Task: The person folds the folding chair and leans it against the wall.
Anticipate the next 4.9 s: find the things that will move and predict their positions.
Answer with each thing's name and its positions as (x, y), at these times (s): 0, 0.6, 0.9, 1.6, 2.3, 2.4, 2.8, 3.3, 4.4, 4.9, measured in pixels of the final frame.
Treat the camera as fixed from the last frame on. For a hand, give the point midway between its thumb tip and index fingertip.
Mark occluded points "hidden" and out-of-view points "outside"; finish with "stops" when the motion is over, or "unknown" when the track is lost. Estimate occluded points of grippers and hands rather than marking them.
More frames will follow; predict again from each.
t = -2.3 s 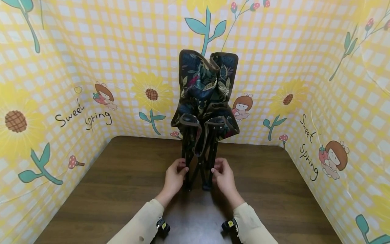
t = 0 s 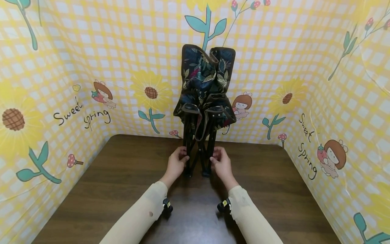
left hand: (182, 152) (182, 150) (182, 150) (182, 148) (181, 146) (181, 146) (181, 145) stops
right hand: (205, 153) (205, 151) (205, 150) (204, 148) (204, 147) stops

